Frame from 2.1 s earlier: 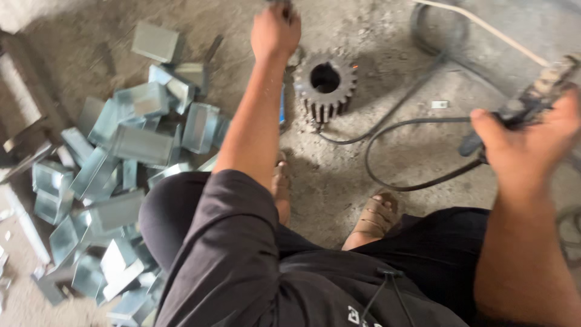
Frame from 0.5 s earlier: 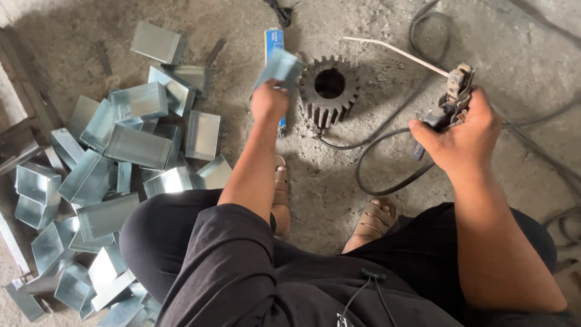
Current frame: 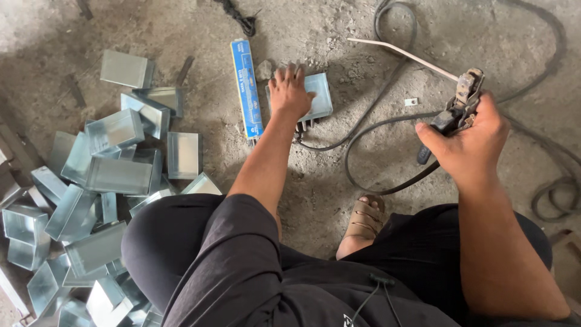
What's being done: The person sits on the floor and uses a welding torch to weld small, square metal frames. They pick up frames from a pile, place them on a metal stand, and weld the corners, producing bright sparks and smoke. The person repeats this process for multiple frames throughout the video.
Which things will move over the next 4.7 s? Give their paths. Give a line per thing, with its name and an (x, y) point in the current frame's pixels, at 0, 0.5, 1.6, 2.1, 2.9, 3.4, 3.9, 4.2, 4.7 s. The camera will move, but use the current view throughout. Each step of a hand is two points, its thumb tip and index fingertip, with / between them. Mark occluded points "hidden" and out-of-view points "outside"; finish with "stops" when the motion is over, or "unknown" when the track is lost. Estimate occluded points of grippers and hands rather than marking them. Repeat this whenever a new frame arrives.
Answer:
welding electrode holder with rod: (456, 111) (455, 108) (435, 119) (442, 115) (437, 113) (462, 108) (461, 100) (445, 99) (432, 105)
folded sheet-metal box: (304, 97) (299, 81) (308, 71) (309, 71) (310, 71) (310, 65) (312, 65) (310, 59) (312, 67)
left hand: (311, 89)/(302, 67) (289, 73)/(294, 64) (286, 72)/(281, 65) (289, 73)/(282, 61) (295, 79)/(286, 62) (296, 78)/(285, 55) (288, 72)/(294, 69) (292, 63)/(294, 43) (291, 73)/(295, 57)
right hand: (422, 122)/(454, 113) (424, 123)/(455, 115) (409, 136)/(434, 121) (422, 134)/(444, 119) (413, 131)/(437, 116) (429, 123)/(463, 115) (430, 114)/(462, 106) (418, 112)/(448, 102) (408, 120)/(434, 108)

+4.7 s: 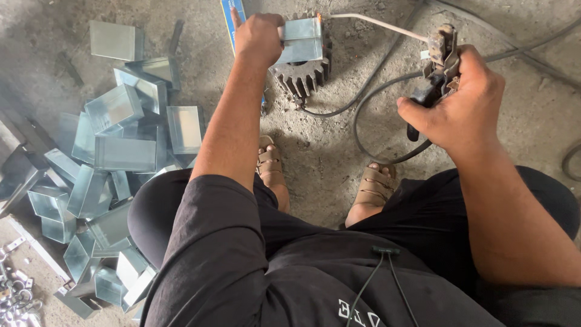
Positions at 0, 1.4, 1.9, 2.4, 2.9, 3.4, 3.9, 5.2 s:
welding electrode holder with rod: (437, 77) (473, 68) (474, 64) (467, 60) (455, 66) (435, 92) (407, 107) (405, 112)
left hand: (278, 45)/(282, 27) (273, 38)/(283, 23) (270, 38)/(282, 24) (269, 39)/(280, 25) (269, 38)/(280, 24) (273, 42)/(280, 27) (275, 38)/(285, 24) (276, 37)/(285, 20)
right hand: (408, 97)/(439, 81) (450, 66)/(463, 58) (451, 61)/(459, 56) (434, 65)/(454, 48) (421, 82)/(445, 59) (396, 108)/(431, 73) (381, 121)/(410, 92) (381, 122)/(409, 101)

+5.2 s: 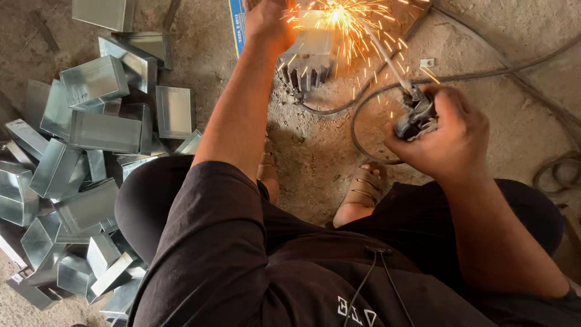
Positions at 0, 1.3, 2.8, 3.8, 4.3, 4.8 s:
welding electrode holder with rod: (416, 116) (413, 110) (456, 87) (444, 99) (439, 98) (444, 98)
folded sheet-metal box: (305, 35) (306, 25) (292, 30) (302, 30) (309, 28) hidden
left hand: (283, 27)/(294, 10) (280, 25)/(290, 7) (291, 25)/(294, 26) (291, 30)/(293, 16) (298, 30)/(293, 14) unknown
right hand: (390, 124)/(422, 105) (389, 125)/(420, 100) (421, 97)/(465, 81) (410, 117)/(451, 100) (407, 118)/(444, 92) (414, 116)/(443, 91)

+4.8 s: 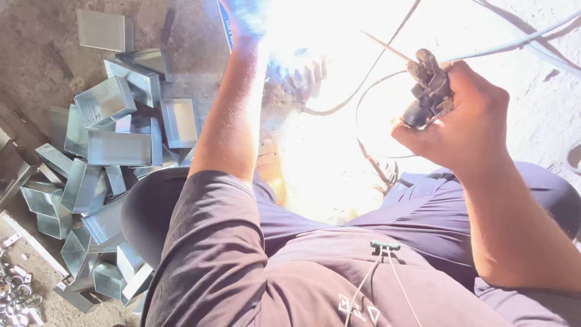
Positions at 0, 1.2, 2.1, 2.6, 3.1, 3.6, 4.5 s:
welding electrode holder with rod: (428, 91) (443, 88) (426, 88) (423, 91) (428, 90) (441, 85) (459, 74)
folded sheet-metal box: hidden (282, 50) (290, 38) (293, 35) (295, 33) (296, 34) outside
right hand: (399, 112)/(426, 84) (406, 104)/(446, 82) (396, 109)/(436, 89) (394, 113)/(432, 88) (397, 112)/(429, 86) (405, 104)/(444, 79) (416, 91)/(459, 79)

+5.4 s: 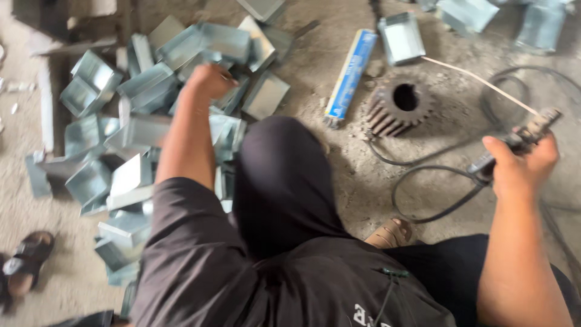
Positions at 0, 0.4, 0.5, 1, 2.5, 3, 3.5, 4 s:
welding electrode holder with rod: (517, 143) (490, 162) (487, 162) (487, 151) (478, 164) (482, 168) (498, 173) (496, 176)
folded sheet-metal box: hidden (258, 169) (258, 169) (258, 169) hidden (264, 196) (322, 94) (368, 59)
folded sheet-metal box: (225, 134) (212, 136) (211, 138) (215, 139) (319, 97) stops
left hand: (238, 85)/(230, 77) (235, 127)/(224, 119) (233, 132)/(216, 118) (236, 144)/(231, 136) (272, 151)/(262, 145) (264, 186)/(268, 178) (293, 91)/(291, 75) (259, 200)/(262, 186)
right hand: (491, 143)/(523, 134) (488, 143)/(496, 142) (491, 141)/(495, 141) (485, 138)/(494, 131) (488, 126)/(468, 129) (489, 132)/(475, 138) (502, 146)/(501, 147) (504, 146)/(495, 149)

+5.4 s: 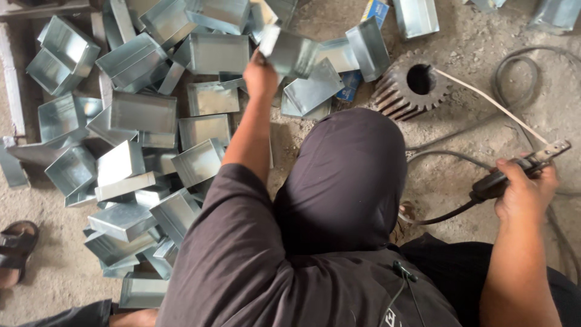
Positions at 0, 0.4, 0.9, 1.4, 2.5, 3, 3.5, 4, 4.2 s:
welding electrode holder with rod: (517, 171) (514, 176) (534, 185) (543, 199) outside outside outside (566, 181) (566, 181)
folded sheet-metal box: (368, 50) (368, 50) (382, 43) (360, 67) (416, 89) (422, 86) (424, 58) (427, 60) (429, 62)
folded sheet-metal box: (289, 52) (304, 46) stops
left hand: (266, 62)/(264, 50) (292, 87)/(290, 90) (361, 66)/(362, 65) (365, 65)/(367, 65) (428, 66)/(431, 58) (423, 77)/(435, 69) (421, 54)/(436, 39) (426, 53)/(441, 39) (428, 54)/(437, 44)
right hand: (502, 164)/(522, 159) (500, 167)/(521, 161) (521, 177)/(542, 170) (541, 186)/(554, 182) (562, 178)/(575, 192) (557, 183)/outside (556, 180)/outside (537, 177)/(577, 175) (536, 176)/(575, 175)

